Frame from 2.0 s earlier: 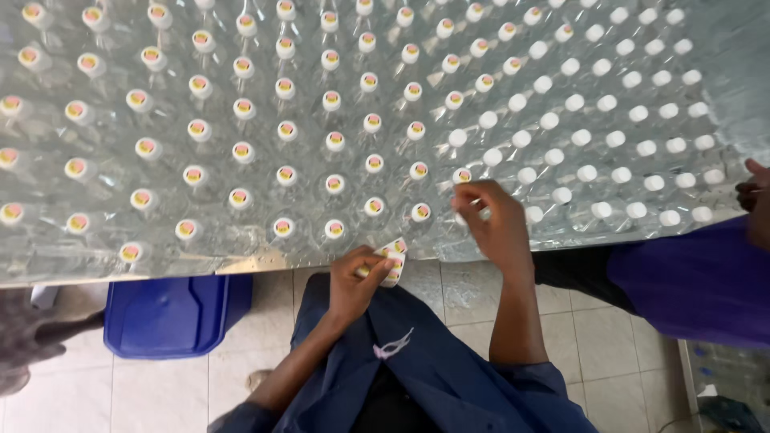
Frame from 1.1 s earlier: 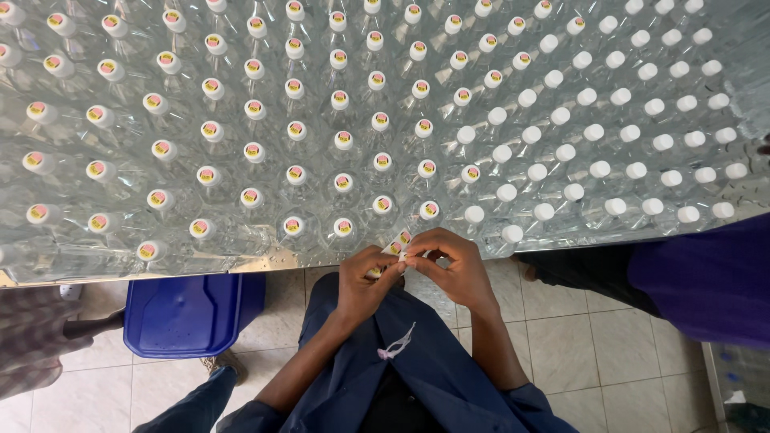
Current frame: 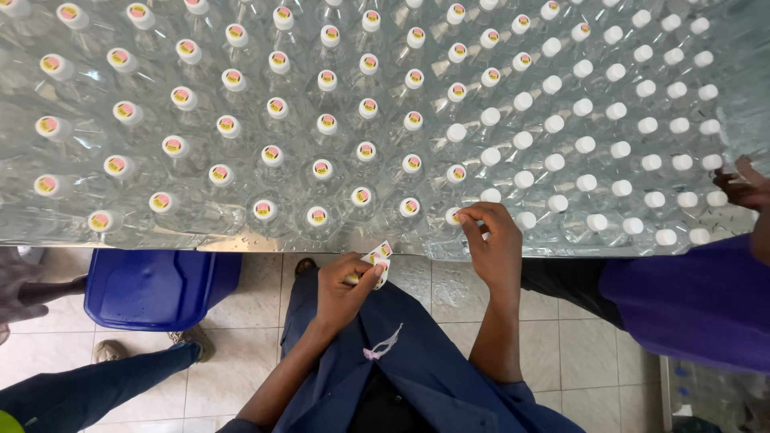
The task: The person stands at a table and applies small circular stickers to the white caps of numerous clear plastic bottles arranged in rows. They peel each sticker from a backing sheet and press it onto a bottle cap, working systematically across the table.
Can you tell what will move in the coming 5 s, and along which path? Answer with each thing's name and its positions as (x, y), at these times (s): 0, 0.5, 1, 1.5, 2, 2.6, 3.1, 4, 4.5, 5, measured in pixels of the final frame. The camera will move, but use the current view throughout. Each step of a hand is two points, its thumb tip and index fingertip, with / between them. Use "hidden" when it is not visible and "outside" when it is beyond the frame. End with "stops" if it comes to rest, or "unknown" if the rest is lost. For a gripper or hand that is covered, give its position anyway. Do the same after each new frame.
sticker backing strip: (375, 263) (383, 259) (386, 257) (393, 263) (382, 254) (350, 264) (367, 284) (414, 277) (404, 278) (414, 275)
round pink and yellow sticker: hidden hidden hidden hidden hidden (367, 274) (380, 286) (489, 232) stops
left hand: (382, 267)/(379, 278) (385, 262)/(385, 267) (390, 257)/(386, 267) (397, 265)/(395, 274) (398, 276)/(390, 262) (367, 284)/(365, 262) (379, 294)/(375, 293) (423, 280)/(415, 291) (410, 278)/(406, 288) (424, 277)/(416, 286)
right hand: (462, 214)/(460, 212) (464, 210)/(469, 210) (462, 203)/(463, 202) (467, 203)/(471, 193) (406, 262)/(403, 249) (372, 277)/(370, 265) (383, 290)/(384, 283) (495, 230)/(493, 229) (494, 229)/(497, 220) (511, 235)/(512, 225)

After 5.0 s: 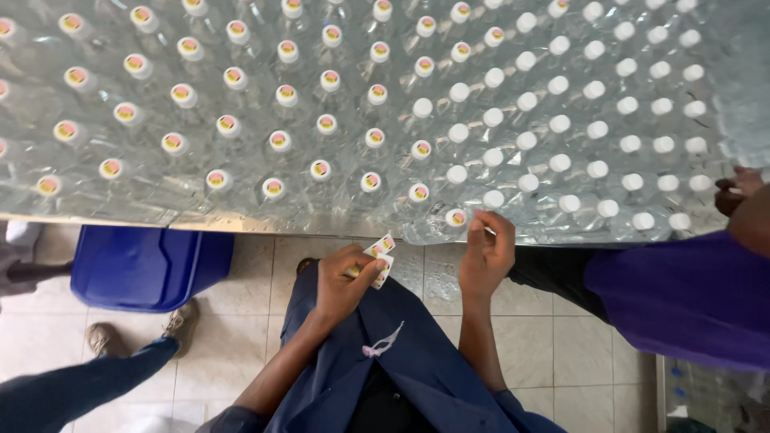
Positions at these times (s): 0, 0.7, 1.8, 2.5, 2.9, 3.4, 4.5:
sticker backing strip: (378, 259) (402, 248) (390, 248) (386, 245) (408, 243) (409, 226) (392, 240)
round pink and yellow sticker: hidden (415, 256) (497, 199) stops
round pink and yellow sticker: hidden hidden hidden hidden hidden (422, 240) (461, 175)
left hand: (388, 262)/(380, 271) (413, 260)/(412, 251) (398, 253)/(391, 260) (391, 244)/(386, 254) (416, 248)/(406, 255) (415, 243)/(417, 234) (401, 244)/(395, 250)
right hand: (477, 220)/(479, 211) (413, 260)/(414, 249) (498, 196)/(499, 195) (509, 194)/(505, 185) (410, 265)/(421, 235) (423, 245)/(424, 233) (464, 174)/(464, 174)

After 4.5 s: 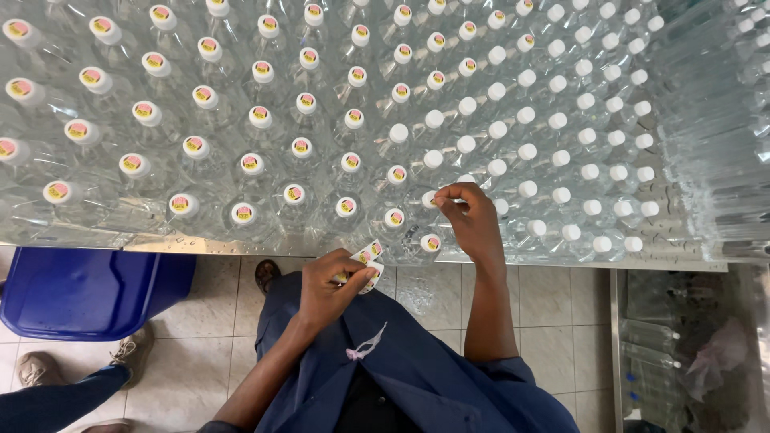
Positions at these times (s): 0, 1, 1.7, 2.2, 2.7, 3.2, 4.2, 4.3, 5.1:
sticker backing strip: (366, 265) (367, 263) (350, 259) (351, 271) (349, 264) (350, 265) (365, 271) (367, 273) (352, 262)
round pink and yellow sticker: hidden hidden (364, 264) (432, 199) (438, 156) stops
round pink and yellow sticker: hidden hidden hidden hidden hidden hidden (382, 279) (381, 279) (445, 159)
left hand: (375, 269)/(369, 275) (374, 267)/(368, 276) (365, 269)/(362, 263) (362, 272)/(356, 278) (356, 264)/(351, 272) (358, 263)/(353, 270) (385, 280)/(377, 265) (380, 277)/(376, 266) (361, 265)/(355, 266)
right hand: (437, 199)/(437, 198) (450, 193)/(447, 183) (367, 268)/(363, 257) (430, 194)/(433, 193) (441, 156)/(442, 153) (436, 150)/(436, 150) (386, 276)/(384, 267) (385, 276)/(381, 267) (448, 158)/(445, 157)

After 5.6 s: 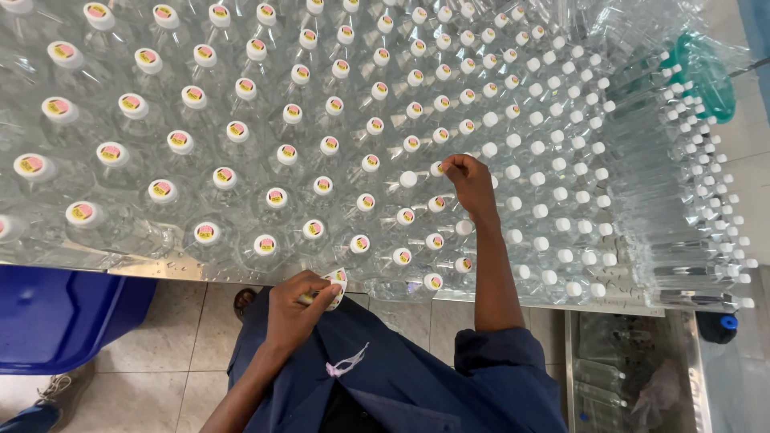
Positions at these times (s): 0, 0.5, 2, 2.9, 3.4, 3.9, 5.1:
sticker backing strip: (334, 286) (325, 287) (381, 274) (356, 258) (348, 251) (347, 250) (346, 273)
round pink and yellow sticker: hidden hidden (398, 284) (368, 268) (356, 258) (359, 260) (414, 162)
left hand: (340, 286)/(335, 289) (330, 289)/(329, 290) (389, 284)/(388, 274) (359, 267)/(361, 257) (352, 261)/(352, 253) (355, 263)/(353, 252) (351, 271)/(348, 275)
right hand: (443, 166)/(443, 167) (436, 162)/(438, 159) (395, 277)/(388, 269) (369, 262)/(368, 258) (358, 262)/(360, 249) (363, 264)/(363, 254) (416, 159)/(415, 157)

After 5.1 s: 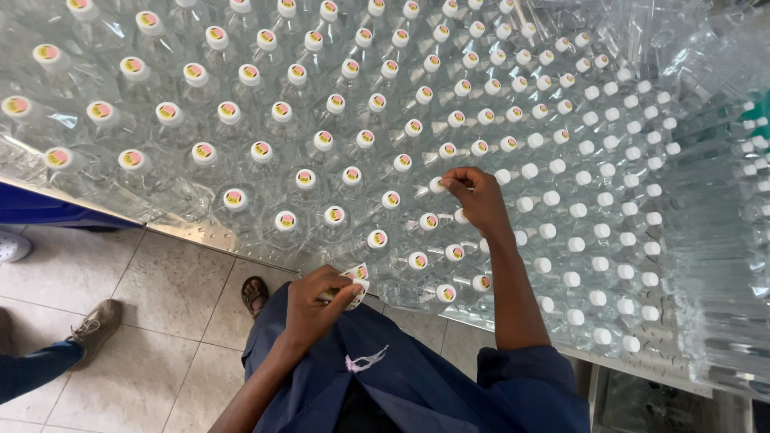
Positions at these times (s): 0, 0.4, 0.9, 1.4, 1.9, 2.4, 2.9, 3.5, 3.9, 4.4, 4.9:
sticker backing strip: (354, 284) (350, 283) (349, 284) (348, 285) (334, 281) (372, 290) (390, 290) (381, 288) (369, 294) (351, 290) (353, 285)
round pink and yellow sticker: (443, 183) (442, 183) (445, 183) (441, 184) (417, 178) (436, 186) stops
round pink and yellow sticker: hidden hidden hidden hidden hidden hidden hidden (396, 298) (381, 284) (506, 177) (503, 178)
left hand: (359, 282)/(355, 286) (356, 281)/(353, 285) (354, 283)/(349, 289) (352, 283)/(347, 288) (341, 282)/(332, 285) (377, 288)/(374, 287) (399, 308)/(395, 290) (386, 299)/(382, 289) (377, 293)/(368, 297) (356, 288)/(349, 298) (358, 282)/(353, 297)
right hand: (446, 181)/(446, 178) (444, 182)/(445, 178) (449, 183)/(450, 184) (445, 183)/(445, 182) (417, 170)/(420, 170) (407, 265)/(403, 241) (405, 294)/(400, 285) (393, 298)/(395, 286) (382, 283)/(383, 279) (511, 177)/(509, 176) (508, 179)/(504, 179)

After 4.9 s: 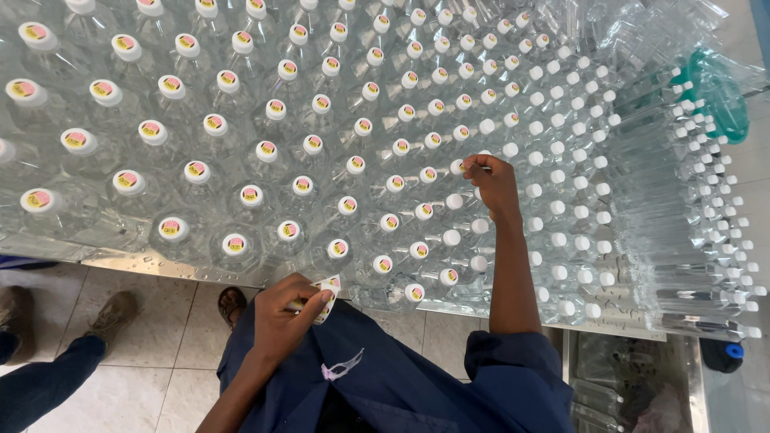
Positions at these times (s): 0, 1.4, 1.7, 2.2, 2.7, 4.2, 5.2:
sticker backing strip: (324, 296) (369, 307) (366, 304) (363, 313) (356, 351) (394, 312) (364, 290)
round pink and yellow sticker: hidden hidden hidden (377, 317) (370, 337) (485, 189) (485, 189)
left hand: (328, 293)/(325, 308) (379, 315)/(376, 312) (383, 326)/(371, 304) (368, 323)/(369, 316) (366, 351)/(356, 355) (400, 308)/(392, 318) (373, 301)/(373, 293)
right hand: (467, 166)/(464, 167) (382, 310)/(375, 296) (387, 308)/(382, 299) (380, 326)/(381, 311) (373, 341)/(376, 332) (491, 173)/(486, 170) (379, 297)/(380, 289)

